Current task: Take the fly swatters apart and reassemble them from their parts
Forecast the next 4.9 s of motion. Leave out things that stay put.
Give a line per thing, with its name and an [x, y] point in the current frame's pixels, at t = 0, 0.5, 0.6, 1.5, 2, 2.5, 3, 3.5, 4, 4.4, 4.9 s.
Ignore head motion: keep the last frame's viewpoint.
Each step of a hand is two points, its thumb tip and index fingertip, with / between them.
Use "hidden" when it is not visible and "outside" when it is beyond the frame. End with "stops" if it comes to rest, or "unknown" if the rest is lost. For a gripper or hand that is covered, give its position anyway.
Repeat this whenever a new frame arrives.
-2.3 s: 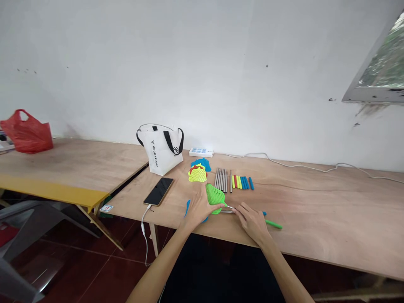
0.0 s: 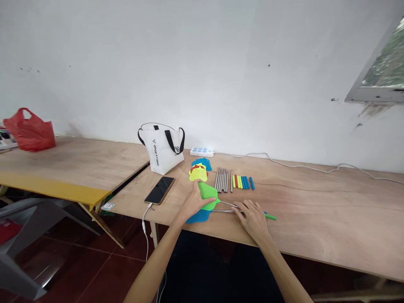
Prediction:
left hand: [214, 198]/[202, 182] [222, 207]/[222, 202] [222, 206]/[221, 206] [211, 203]/[212, 203] [214, 203]/[213, 203] [216, 204]/[213, 203] [204, 191]/[204, 189] [199, 192]/[200, 188] stops
right hand: [234, 208]/[234, 205] [232, 210]/[232, 208] [233, 209]/[232, 207] [247, 207]/[244, 205] [250, 210]/[251, 209] [248, 210]/[250, 209] [249, 209]/[251, 199] [247, 210]/[248, 200] stops

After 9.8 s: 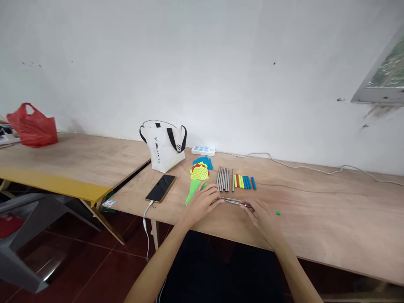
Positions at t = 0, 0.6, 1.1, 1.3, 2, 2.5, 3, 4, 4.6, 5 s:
green fly swatter: [229, 200] [234, 195] [236, 197] [236, 198] [239, 198] [230, 206] [226, 208] [228, 199] [228, 200] [226, 207]
left hand: [225, 203]/[221, 203] [208, 192]/[203, 193] [212, 195]/[203, 196] [213, 195]/[204, 198] [212, 195]/[202, 198] [231, 207]/[223, 207] [227, 209]/[218, 208] [209, 194]/[203, 198] [215, 198]/[206, 199] [228, 208]/[219, 208]
right hand: [242, 207]/[241, 206] [272, 202]/[270, 203] [281, 203]/[286, 208] [283, 204]/[289, 210] [287, 203]/[294, 211] [243, 207]/[244, 212] [235, 210]/[237, 213] [265, 207]/[265, 211] [259, 206]/[257, 207] [235, 210]/[236, 212]

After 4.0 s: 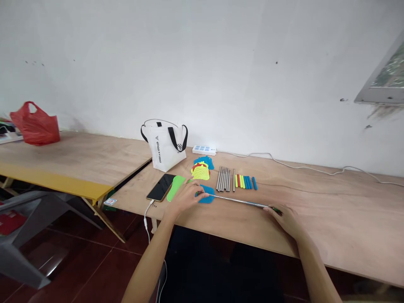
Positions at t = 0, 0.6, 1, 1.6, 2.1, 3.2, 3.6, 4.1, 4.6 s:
green fly swatter: [229, 199] [228, 199] [226, 207] [226, 210] [227, 210] [226, 210] [232, 204] [236, 198] [237, 199]
left hand: [209, 194]/[203, 198] [216, 197]/[207, 199] [228, 208]/[220, 208] [227, 211]/[220, 210] [227, 212]/[219, 210] [228, 212]/[219, 211] [220, 203]/[213, 203] [211, 195]/[204, 197] [219, 197]/[212, 198]
right hand: [266, 207]/[265, 211] [259, 206]/[258, 207] [236, 210]/[236, 212] [233, 212]/[236, 214] [232, 213]/[237, 213] [233, 212]/[235, 213] [256, 210]/[255, 212] [276, 203]/[285, 211] [282, 205]/[291, 214]

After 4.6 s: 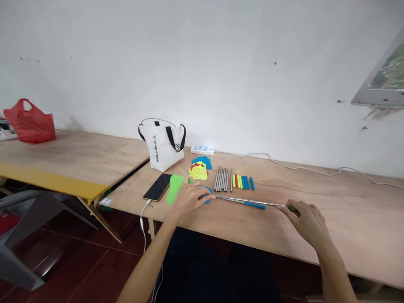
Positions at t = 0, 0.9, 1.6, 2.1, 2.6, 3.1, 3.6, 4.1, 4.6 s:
green fly swatter: [235, 199] [225, 208] [225, 201] [230, 200] [224, 209] [224, 210] [225, 205] stops
blue fly swatter: [227, 199] [227, 199] [227, 199] [227, 199] [227, 199] [227, 199] [231, 192] [229, 194] [227, 202]
left hand: [216, 197]/[210, 198] [225, 210]/[215, 208] [215, 201]/[209, 201] [212, 198]/[206, 199] [225, 211]/[218, 209] [224, 212]/[221, 211] [223, 210]/[220, 210] [223, 196]/[223, 193] [220, 200]/[215, 201]
right hand: [279, 205]/[288, 215] [231, 211]/[232, 217] [256, 209]/[255, 212] [264, 208]/[261, 208] [233, 210]/[233, 212] [247, 203]/[244, 203] [255, 200]/[252, 199] [256, 201]/[250, 198] [247, 205]/[243, 206]

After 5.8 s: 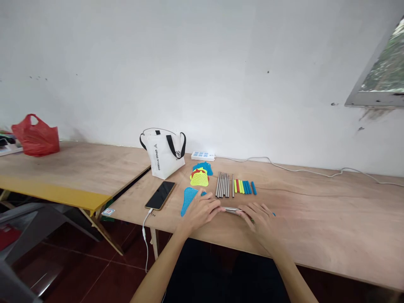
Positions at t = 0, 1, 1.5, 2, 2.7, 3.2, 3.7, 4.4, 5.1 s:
blue fly swatter: [228, 209] [226, 204] [227, 209] [236, 204] [231, 209] [226, 213] [227, 213] [226, 213] [227, 210]
left hand: [226, 210]/[217, 211] [204, 199]/[196, 203] [227, 211]/[218, 211] [202, 199]/[197, 200] [230, 210]/[222, 212] [225, 217]/[217, 213] [225, 215]/[219, 215] [224, 213]/[219, 213] [221, 209]/[220, 206]
right hand: [239, 212]/[238, 212] [270, 209]/[267, 212] [242, 212]/[241, 214] [296, 215]/[292, 216] [243, 214]/[243, 212] [236, 213]/[235, 219] [237, 215]/[235, 219] [234, 214]/[235, 217] [244, 215]/[237, 209]

